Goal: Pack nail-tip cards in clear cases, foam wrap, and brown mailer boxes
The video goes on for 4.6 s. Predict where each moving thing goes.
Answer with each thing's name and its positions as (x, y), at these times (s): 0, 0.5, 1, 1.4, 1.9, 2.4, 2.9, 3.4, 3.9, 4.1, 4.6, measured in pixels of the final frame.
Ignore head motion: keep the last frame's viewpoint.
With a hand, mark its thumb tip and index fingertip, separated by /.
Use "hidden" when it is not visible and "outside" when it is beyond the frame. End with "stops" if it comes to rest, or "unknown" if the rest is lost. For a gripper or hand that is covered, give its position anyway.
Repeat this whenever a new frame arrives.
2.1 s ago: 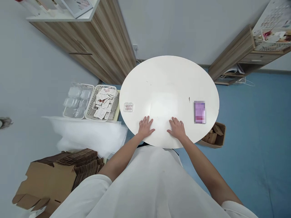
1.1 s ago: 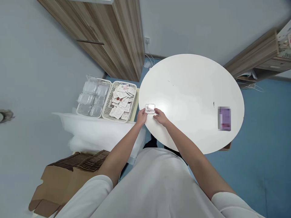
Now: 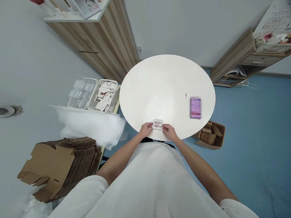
left hand: (151, 128)/(153, 124) (151, 131)/(154, 123) (151, 133)/(156, 125) (151, 129)/(155, 126) (152, 128)/(154, 127) (152, 121)/(153, 115) (156, 129)/(158, 119) (153, 132)/(157, 125) (151, 125)/(153, 123) (147, 120)/(146, 121) (144, 120)/(144, 121)
right hand: (164, 131)/(161, 126) (159, 134)/(159, 126) (159, 131)/(157, 126) (157, 135)/(158, 126) (163, 129)/(161, 125) (163, 120)/(161, 120) (167, 122)/(165, 117) (158, 133)/(158, 126) (158, 126)/(158, 125) (160, 122)/(161, 119) (163, 120)/(164, 117)

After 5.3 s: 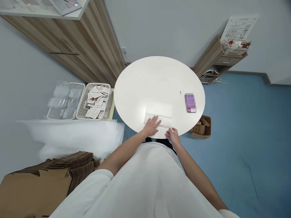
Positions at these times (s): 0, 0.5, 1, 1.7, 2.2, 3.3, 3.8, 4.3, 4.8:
white foam wrap sheet: (158, 118) (157, 116) (153, 115) (152, 117) (157, 116) (157, 117) (157, 119) (156, 117) (159, 117)
right hand: (170, 128)/(172, 127) (166, 119)/(168, 117) (161, 119)/(159, 117) (157, 126)/(156, 117) (156, 126)/(156, 117) (159, 129)/(156, 117) (159, 124)/(159, 126) (160, 121)/(159, 117) (164, 122)/(163, 116)

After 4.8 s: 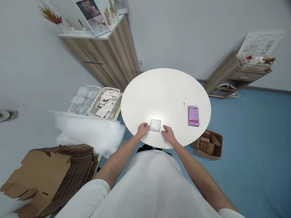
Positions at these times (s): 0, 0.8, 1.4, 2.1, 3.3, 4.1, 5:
white foam wrap sheet: (156, 125) (154, 125) (133, 110) (129, 104) stops
brown cardboard mailer box: (40, 174) (40, 174) (40, 174) (40, 174) (40, 174) (48, 174) (38, 179)
left hand: (149, 126)/(148, 125) (149, 128)/(149, 123) (128, 114)/(130, 111) (126, 110)/(126, 105) (78, 165)/(80, 164) (59, 189)/(48, 186) (52, 190)/(58, 188)
right hand: (162, 131)/(163, 125) (157, 128)/(158, 124) (135, 114)/(137, 110) (129, 109)/(133, 103) (105, 145)/(102, 143) (69, 153)/(71, 151) (57, 180)/(67, 176)

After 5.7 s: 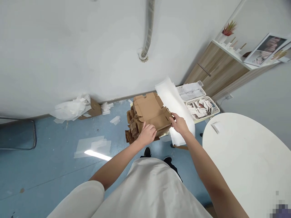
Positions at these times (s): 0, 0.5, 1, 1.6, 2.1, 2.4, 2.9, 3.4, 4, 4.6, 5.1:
brown cardboard mailer box: (152, 113) (177, 117) (231, 148) (244, 174) (243, 170) (242, 169) (240, 167) (239, 167) (233, 164) (232, 164) (229, 163)
left hand: (156, 132)/(157, 133) (166, 130)/(155, 117) (208, 149)/(209, 144) (222, 158)/(224, 155) (222, 170)/(225, 167) (219, 166)/(219, 168) (223, 169)/(236, 161) (222, 169)/(237, 161) unknown
right hand: (171, 117)/(170, 114) (200, 127)/(198, 121) (253, 177)/(249, 169) (259, 207)/(251, 206) (254, 199)/(262, 202) (257, 188)/(257, 184) (254, 178)/(251, 175) (244, 182)/(251, 177) (226, 182)/(241, 173) (221, 178)/(238, 170) (221, 178)/(238, 169)

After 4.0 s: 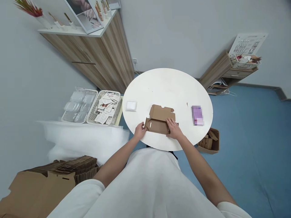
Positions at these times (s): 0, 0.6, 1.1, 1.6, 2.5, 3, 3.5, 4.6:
brown cardboard mailer box: (160, 120) (159, 121) (158, 122) (158, 122) (157, 121) (158, 121) (161, 121) (169, 116)
right hand: (167, 136)/(166, 120) (163, 138)/(164, 121) (162, 140)/(163, 121) (162, 140)/(163, 121) (168, 129)/(168, 126) (168, 130)/(168, 129) (170, 130)/(172, 128) (179, 131)/(182, 125)

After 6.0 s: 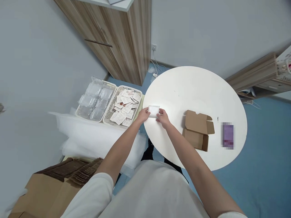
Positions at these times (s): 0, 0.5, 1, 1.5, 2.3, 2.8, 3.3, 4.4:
white foam wrap sheet: (154, 111) (171, 127) (218, 151) (215, 150) (226, 153) (226, 153) (226, 153) hidden
brown cardboard mailer box: (198, 130) (198, 130) (198, 130) (198, 130) (198, 130) (201, 128) (198, 135) (192, 137)
left hand: (151, 112)/(150, 109) (164, 124)/(160, 119) (191, 141)/(189, 133) (187, 142)/(189, 135) (186, 120)/(183, 122) (189, 118)/(192, 122) (187, 123)/(188, 126) (182, 144)/(184, 134)
right hand: (157, 114)/(159, 109) (173, 123)/(174, 120) (205, 142)/(205, 140) (199, 146)/(198, 140) (219, 132)/(212, 130) (221, 128)/(210, 125) (223, 138)/(213, 131) (201, 151)/(203, 141)

